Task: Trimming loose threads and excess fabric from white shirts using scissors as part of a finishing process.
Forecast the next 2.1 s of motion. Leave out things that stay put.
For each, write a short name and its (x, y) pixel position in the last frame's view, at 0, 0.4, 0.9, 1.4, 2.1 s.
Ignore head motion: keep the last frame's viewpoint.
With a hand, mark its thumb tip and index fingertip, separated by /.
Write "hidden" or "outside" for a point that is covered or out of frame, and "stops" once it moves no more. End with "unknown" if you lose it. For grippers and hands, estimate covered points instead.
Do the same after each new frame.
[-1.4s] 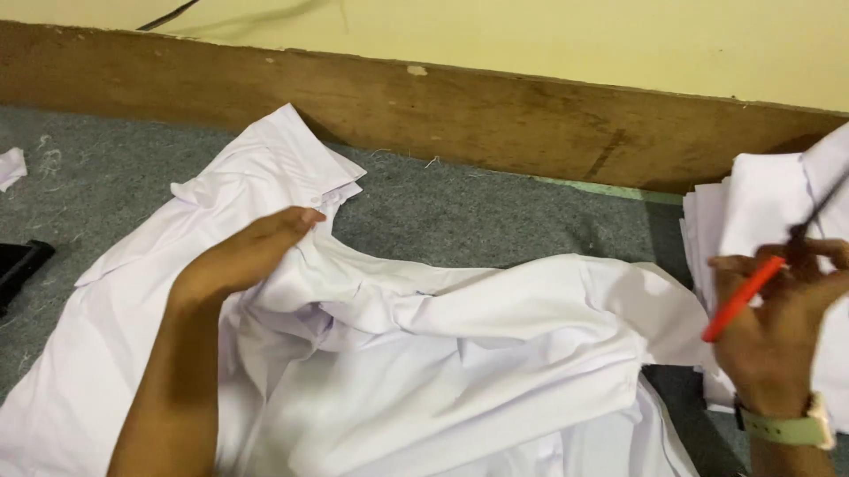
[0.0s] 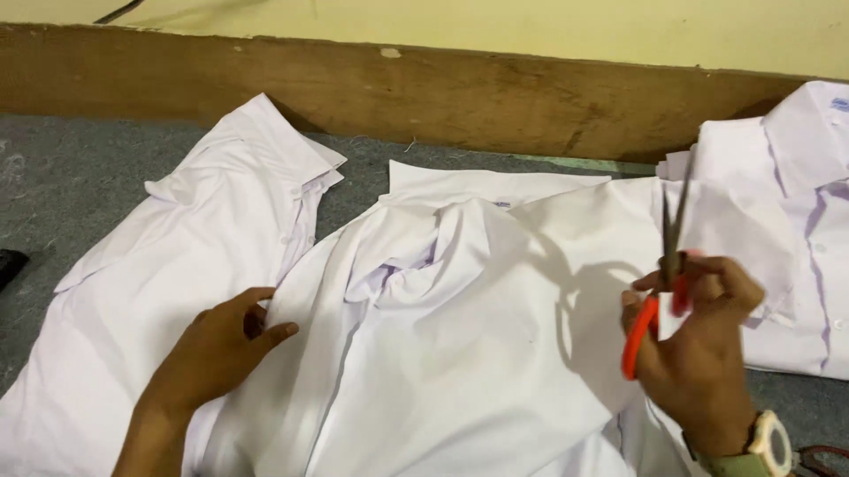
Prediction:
red-handled scissors: (669, 276) (587, 289) (633, 224) (656, 157) (519, 331)
white shirt: (471, 338) (428, 361) (435, 346) (487, 259) (487, 244)
left hand: (291, 324)/(278, 312) (204, 302)/(211, 305) (238, 216)/(233, 212) (307, 178)/(300, 155) (366, 315)/(354, 301)
right hand: (632, 299)/(689, 268) (568, 316)/(594, 291) (633, 242)/(651, 208) (636, 186)/(659, 158) (524, 367)/(532, 313)

